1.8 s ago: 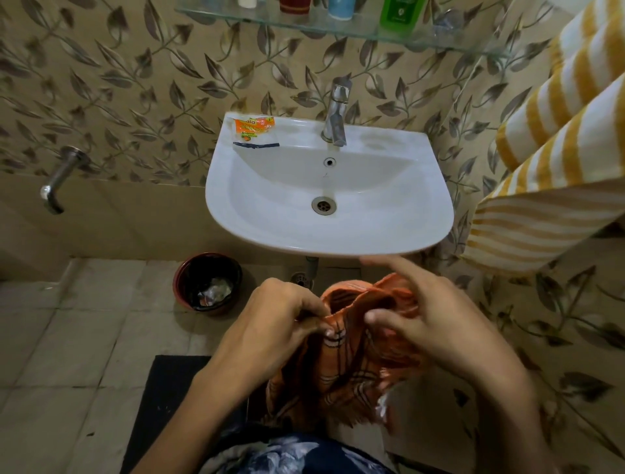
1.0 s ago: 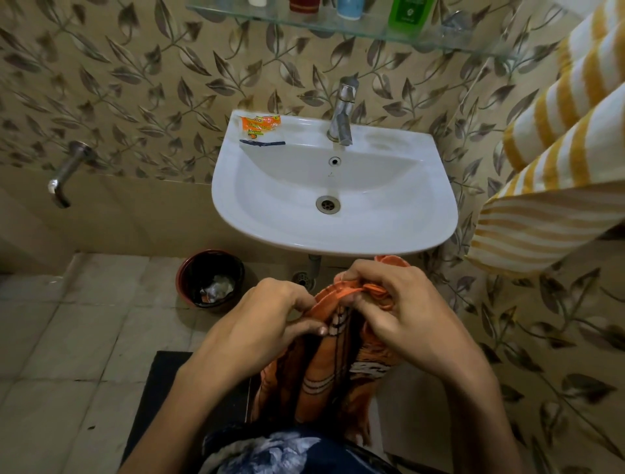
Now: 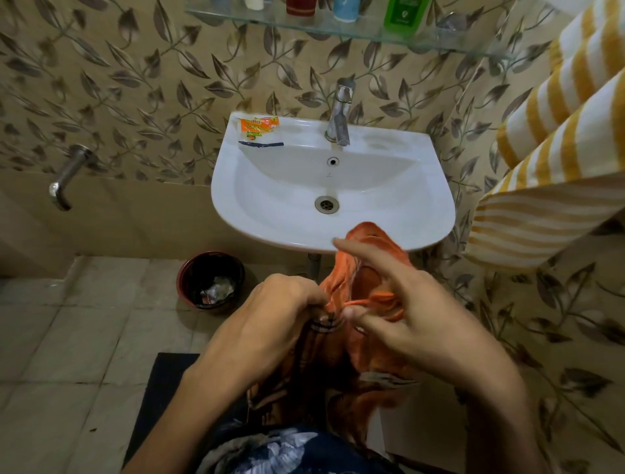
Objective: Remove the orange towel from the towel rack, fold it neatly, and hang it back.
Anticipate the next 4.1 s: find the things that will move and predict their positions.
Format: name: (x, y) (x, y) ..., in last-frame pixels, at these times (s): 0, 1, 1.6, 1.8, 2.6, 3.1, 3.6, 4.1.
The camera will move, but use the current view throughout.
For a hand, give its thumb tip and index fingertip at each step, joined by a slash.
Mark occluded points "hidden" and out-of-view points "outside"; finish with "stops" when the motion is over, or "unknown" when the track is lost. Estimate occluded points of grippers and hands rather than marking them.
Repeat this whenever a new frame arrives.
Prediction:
orange plaid towel: (337, 352) (340, 346) (351, 341) (352, 337) (325, 356) (337, 353) (342, 347) (311, 365)
left hand: (319, 307)/(329, 312) (309, 309)/(319, 317) (309, 298)/(310, 303) (312, 290)/(320, 297) (319, 302)/(331, 300) (297, 320)/(287, 331) (318, 290)/(296, 303) (319, 309)/(301, 322)
right hand: (339, 313)/(326, 239) (352, 308)/(363, 303) (365, 288)/(380, 293) (393, 264)/(403, 268) (315, 316)/(333, 306) (345, 286)/(352, 286) (343, 303)/(335, 257) (315, 300)/(326, 308)

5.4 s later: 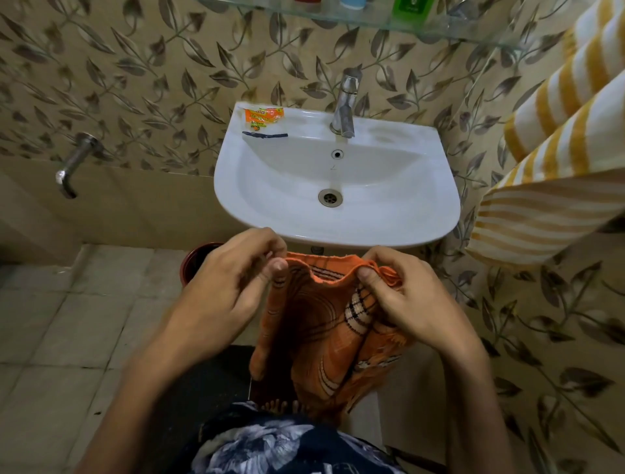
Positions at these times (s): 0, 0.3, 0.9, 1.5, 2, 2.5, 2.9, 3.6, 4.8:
orange plaid towel: (327, 327) (314, 332) (290, 339) (302, 325) (299, 345) (303, 337) (313, 343) (346, 305) (329, 283)
left hand: (285, 257)/(283, 267) (284, 258)/(247, 281) (295, 262)/(280, 269) (282, 262)/(281, 265) (317, 256)/(322, 281) (342, 291)/(328, 291) (357, 324)/(320, 313) (340, 332)/(305, 337) (228, 218)/(231, 210)
right hand: (357, 266)/(356, 275) (377, 262)/(374, 258) (326, 277)/(311, 279) (335, 277)/(315, 278) (317, 296)/(305, 287) (347, 281)/(335, 274) (356, 277)/(343, 271) (411, 236)/(409, 225) (493, 223)/(491, 213)

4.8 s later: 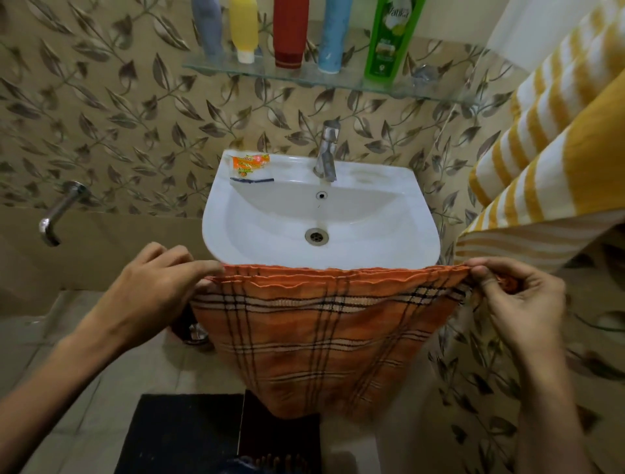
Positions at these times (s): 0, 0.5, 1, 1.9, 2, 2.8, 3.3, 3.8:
orange plaid towel: (317, 332) (315, 316) (292, 344) (317, 382) (324, 386) (310, 355) (304, 341) (302, 336)
right hand: (467, 266)/(464, 258) (446, 221)/(445, 220) (374, 293)/(368, 299) (304, 337)/(306, 321) (322, 329)/(317, 324) (391, 318)/(348, 300) (394, 301)/(367, 304) (391, 315)/(387, 308)

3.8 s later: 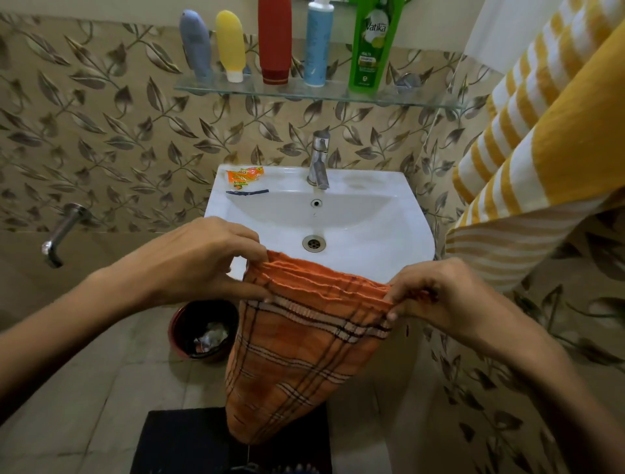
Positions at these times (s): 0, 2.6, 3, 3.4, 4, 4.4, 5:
orange plaid towel: (298, 337) outside outside outside outside outside outside
left hand: (274, 294)/(267, 278) outside outside outside outside outside outside
right hand: (384, 314)/(378, 306) outside unknown

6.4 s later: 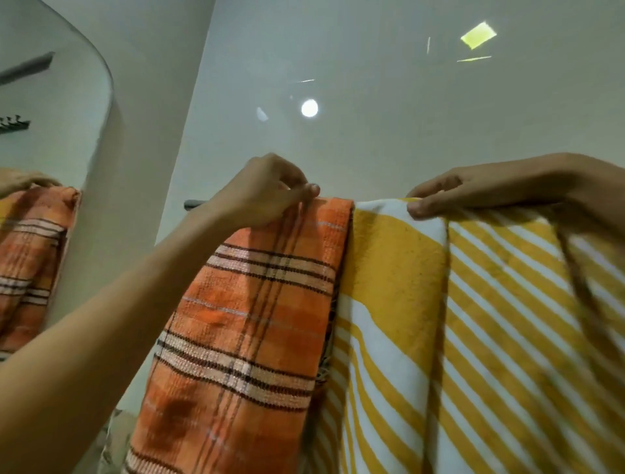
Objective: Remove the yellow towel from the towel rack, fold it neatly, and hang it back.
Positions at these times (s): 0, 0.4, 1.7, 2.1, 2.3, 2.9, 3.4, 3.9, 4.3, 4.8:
orange plaid towel: (244, 332) (279, 349) stops
yellow and white striped towel: (464, 342) (521, 369) hidden hidden hidden hidden hidden hidden hidden hidden
left hand: (319, 184)/(313, 193) (447, 205)/(431, 201) unknown
right hand: (416, 210)/(396, 222) (444, 199)/(435, 211) unknown

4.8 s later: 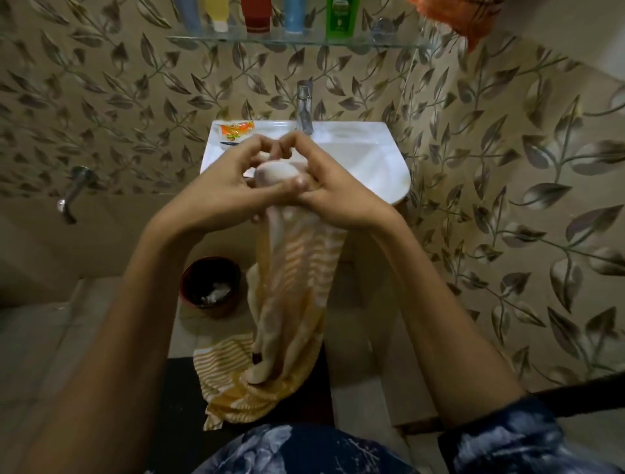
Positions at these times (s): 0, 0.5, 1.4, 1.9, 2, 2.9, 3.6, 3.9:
yellow and white striped towel: (288, 298) (284, 272) (284, 297) (263, 265) (258, 266) (269, 258) (258, 234) (264, 280)
left hand: (310, 182)/(293, 162) (259, 122)/(267, 121) (302, 219)/(300, 219) (196, 147)/(207, 169) (181, 152)/(192, 171) (275, 141)/(267, 156) (231, 155)/(187, 118) (300, 226)/(307, 207)
right hand: (273, 192)/(276, 165) (298, 221)/(302, 209) (276, 205)/(295, 215) (322, 241)/(317, 246) (325, 243)/(323, 253) (253, 193)/(258, 139) (318, 194)/(309, 199) (269, 194)/(255, 194)

